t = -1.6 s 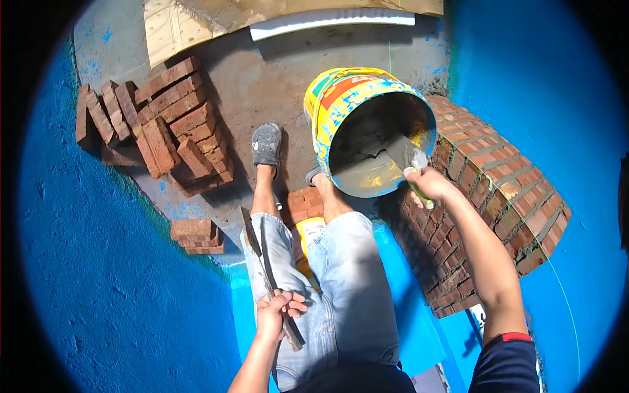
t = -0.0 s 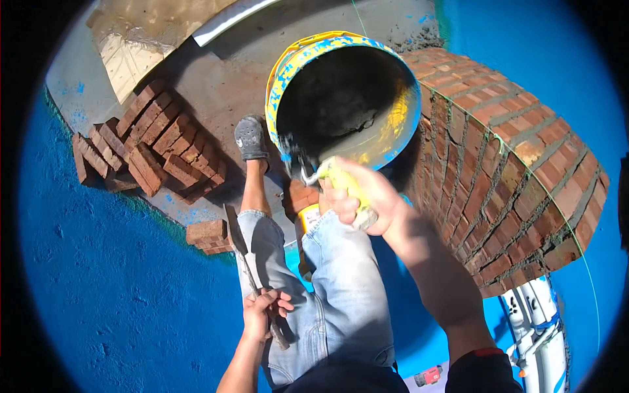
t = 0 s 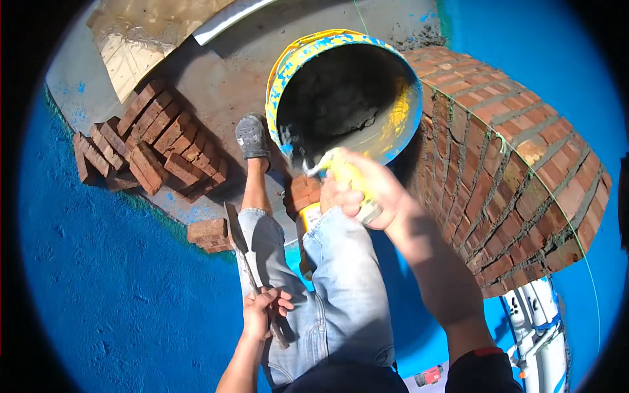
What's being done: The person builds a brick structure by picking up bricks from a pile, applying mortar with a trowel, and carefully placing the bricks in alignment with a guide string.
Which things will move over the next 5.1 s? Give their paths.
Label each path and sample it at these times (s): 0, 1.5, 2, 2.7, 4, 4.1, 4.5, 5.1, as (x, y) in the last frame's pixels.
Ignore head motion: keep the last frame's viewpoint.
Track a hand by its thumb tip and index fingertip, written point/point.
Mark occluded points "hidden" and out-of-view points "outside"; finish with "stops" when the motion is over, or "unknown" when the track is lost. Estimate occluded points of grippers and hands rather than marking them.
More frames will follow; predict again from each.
square trowel with yellow-green handle: (313, 167) (424, 154) (360, 207) (397, 164) (387, 111) (399, 100) (334, 112) (380, 155)
metal brick cleaver: (251, 272) (249, 273) (249, 272) (251, 273) (251, 273) (250, 273) (247, 272) (247, 257)
left hand: (273, 292)/(280, 296) (270, 291)/(278, 294) (270, 290)/(273, 298) (272, 290)/(279, 295) (274, 291)/(284, 294) (274, 292)/(284, 294) (271, 292)/(280, 296) (266, 277)/(276, 279)
right hand: (348, 154)/(336, 177) (413, 179)/(430, 195) (368, 202)/(380, 225) (388, 173)/(395, 196) (384, 141)/(389, 137) (397, 130)/(400, 126) (338, 132)/(341, 129) (389, 196)/(392, 180)

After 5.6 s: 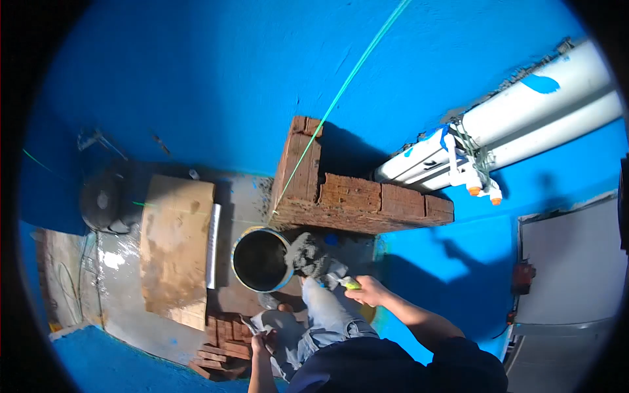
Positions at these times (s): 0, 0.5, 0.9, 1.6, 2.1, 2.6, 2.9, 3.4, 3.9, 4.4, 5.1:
square trowel with yellow-green handle: (334, 273) (349, 210) (285, 150) (334, 213) (268, 246) (270, 267) (268, 264) (316, 264) (326, 193) (337, 224) (278, 255)
metal brick cleaver: (255, 329) (231, 302) (220, 308) (247, 354) outside (342, 382) (322, 385) (260, 362) (222, 342) (262, 373) (349, 386)
left hand: (261, 331)/(264, 332) (243, 313)/(250, 315) (244, 323)/(249, 323) (264, 360)/(269, 364) outside (355, 387)/(357, 387) (335, 386)/(337, 385) (277, 371)/(278, 374) (243, 354)/(246, 356) (283, 380)/(285, 383) (360, 385)/(363, 382)
right hand: (344, 293)/(350, 294) (344, 236)/(339, 237) (277, 166)/(292, 165) (319, 260)/(324, 249) (282, 257)/(282, 252) (278, 274)/(281, 271) (280, 266)/(279, 261) (331, 281)/(336, 276) (337, 219)/(344, 207) (342, 250)/(347, 241) (285, 259)/(287, 256)

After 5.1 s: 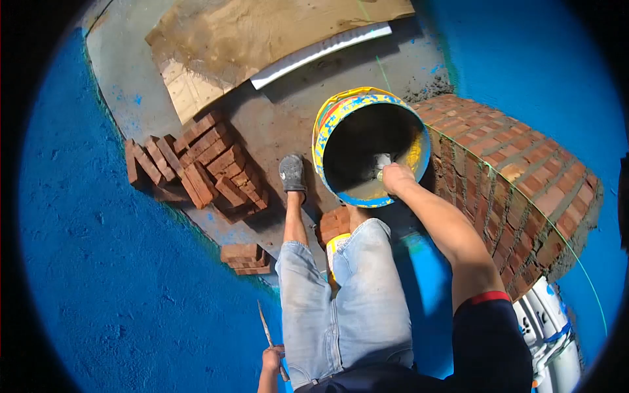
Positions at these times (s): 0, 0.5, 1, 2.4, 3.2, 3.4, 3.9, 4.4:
square trowel with yellow-green handle: (383, 164) (368, 159) (398, 187) (494, 286) (377, 147) (372, 151) (391, 208) (475, 333)
metal brick cleaver: (268, 336) (258, 330) (233, 307) (226, 253) (255, 333) (244, 320) (206, 286) (203, 234)
left hand: (280, 348)/(283, 347) (272, 347)/(274, 343) (243, 322)/(246, 320) (237, 277)/(232, 283) (260, 350)/(263, 353) (252, 338)/(256, 337) (217, 304)/(219, 306) (217, 254)/(214, 261)
right hand: (387, 180)/(389, 178) (376, 174)/(377, 169) (404, 217)/(406, 208) (474, 319)/(482, 316) (373, 160)/(377, 162) (367, 167)/(371, 169) (388, 233)/(389, 227) (461, 349)/(458, 346)

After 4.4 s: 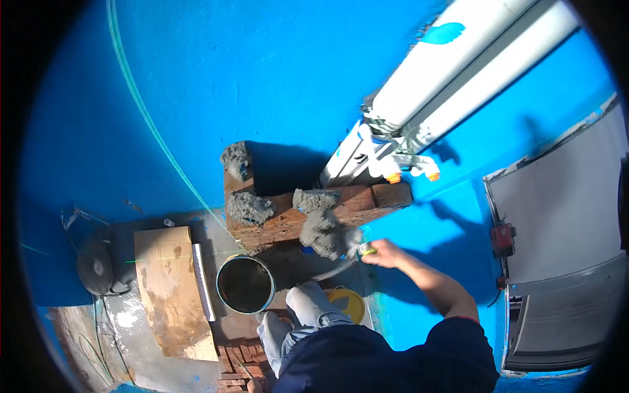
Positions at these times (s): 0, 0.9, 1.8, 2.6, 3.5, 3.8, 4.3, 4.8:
square trowel with yellow-green handle: (352, 244) (410, 209) (381, 216) (384, 216) (390, 225) (358, 221) (347, 234) (345, 247)
metal brick cleaver: (246, 372) hidden (209, 342) (206, 325) (206, 326) (202, 320) (198, 325) (203, 338)
left hand: (261, 374)/(263, 377) (242, 364)/(243, 366) (219, 351)/(220, 352) (213, 343)/(214, 345) (209, 343)/(211, 345) (205, 340)/(207, 342) (203, 340)/(205, 342) (214, 352)/(217, 353)
right hand: (363, 259)/(370, 256) (401, 233)/(407, 231) (368, 240)/(377, 237) (368, 241)/(378, 238) (373, 243)/(373, 245) (349, 230)/(345, 237) (337, 244)/(335, 250) (337, 261)/(338, 268)

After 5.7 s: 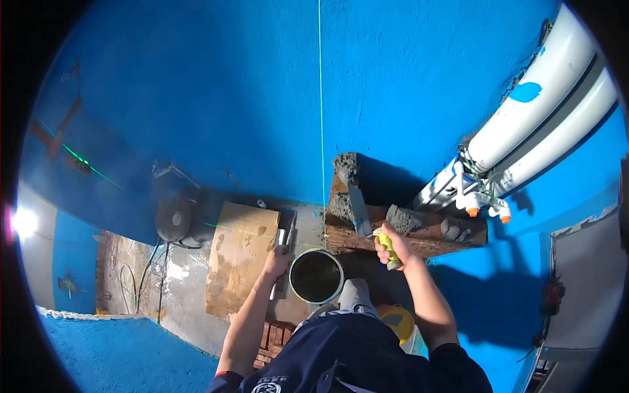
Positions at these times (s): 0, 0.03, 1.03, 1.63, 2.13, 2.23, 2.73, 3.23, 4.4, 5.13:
square trowel with yellow-green handle: (363, 221) (370, 214) (366, 194) (366, 185) (366, 208) (365, 210) (360, 217) (365, 224) (398, 234) (441, 243)
metal brick cleaver: (291, 236) (297, 232) (332, 180) (332, 180) (326, 198) (325, 201) (324, 217) (321, 228) (356, 221) (404, 209)
left hand: (292, 255)/(290, 257) (295, 252)/(293, 255) (332, 194)/(329, 197) (332, 193)/(328, 197) (323, 214)/(319, 218) (321, 217)/(318, 221) (322, 231)/(318, 235) (323, 241)/(321, 245) (335, 251)/(337, 238) (391, 214)/(391, 216)
right hand: (385, 225)/(379, 241) (389, 220)/(384, 236) (381, 189)/(387, 191) (375, 179)/(384, 187) (378, 201)/(387, 211) (377, 203)/(387, 214) (371, 215)/(385, 223) (369, 245)/(377, 242) (385, 260)/(393, 258) (432, 265)/(438, 263)

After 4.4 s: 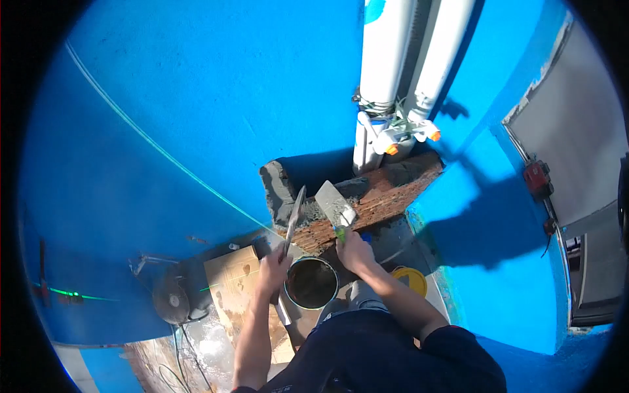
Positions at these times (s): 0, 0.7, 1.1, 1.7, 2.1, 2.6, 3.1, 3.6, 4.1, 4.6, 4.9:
square trowel with yellow-green handle: (339, 211) (389, 195) (414, 186) (424, 182) (443, 173) (436, 176) (444, 175) (411, 188) (357, 209) (385, 196) (330, 219)
metal brick cleaver: (293, 222) (335, 186) (342, 186) (378, 172) (391, 169) (385, 170) (379, 171) (373, 172) (325, 187) (319, 189) (308, 193)
left hand: (289, 259)/(286, 246) (326, 198)/(327, 198) (335, 199)/(333, 199) (370, 183)/(365, 182) (388, 177)/(382, 176) (404, 170)/(401, 164) (395, 173)/(393, 169) (360, 178)/(360, 177) (313, 195)/(310, 195) (304, 198)/(301, 202) (293, 202)/(288, 203)
right hand: (340, 241)/(349, 235) (391, 219)/(398, 214) (417, 208)/(422, 207) (427, 209)/(433, 199) (447, 195)/(451, 190) (445, 186)/(442, 195) (452, 186)/(453, 187) (419, 197)/(415, 205) (357, 218)/(355, 232) (382, 211)/(381, 219) (323, 232)/(324, 243)

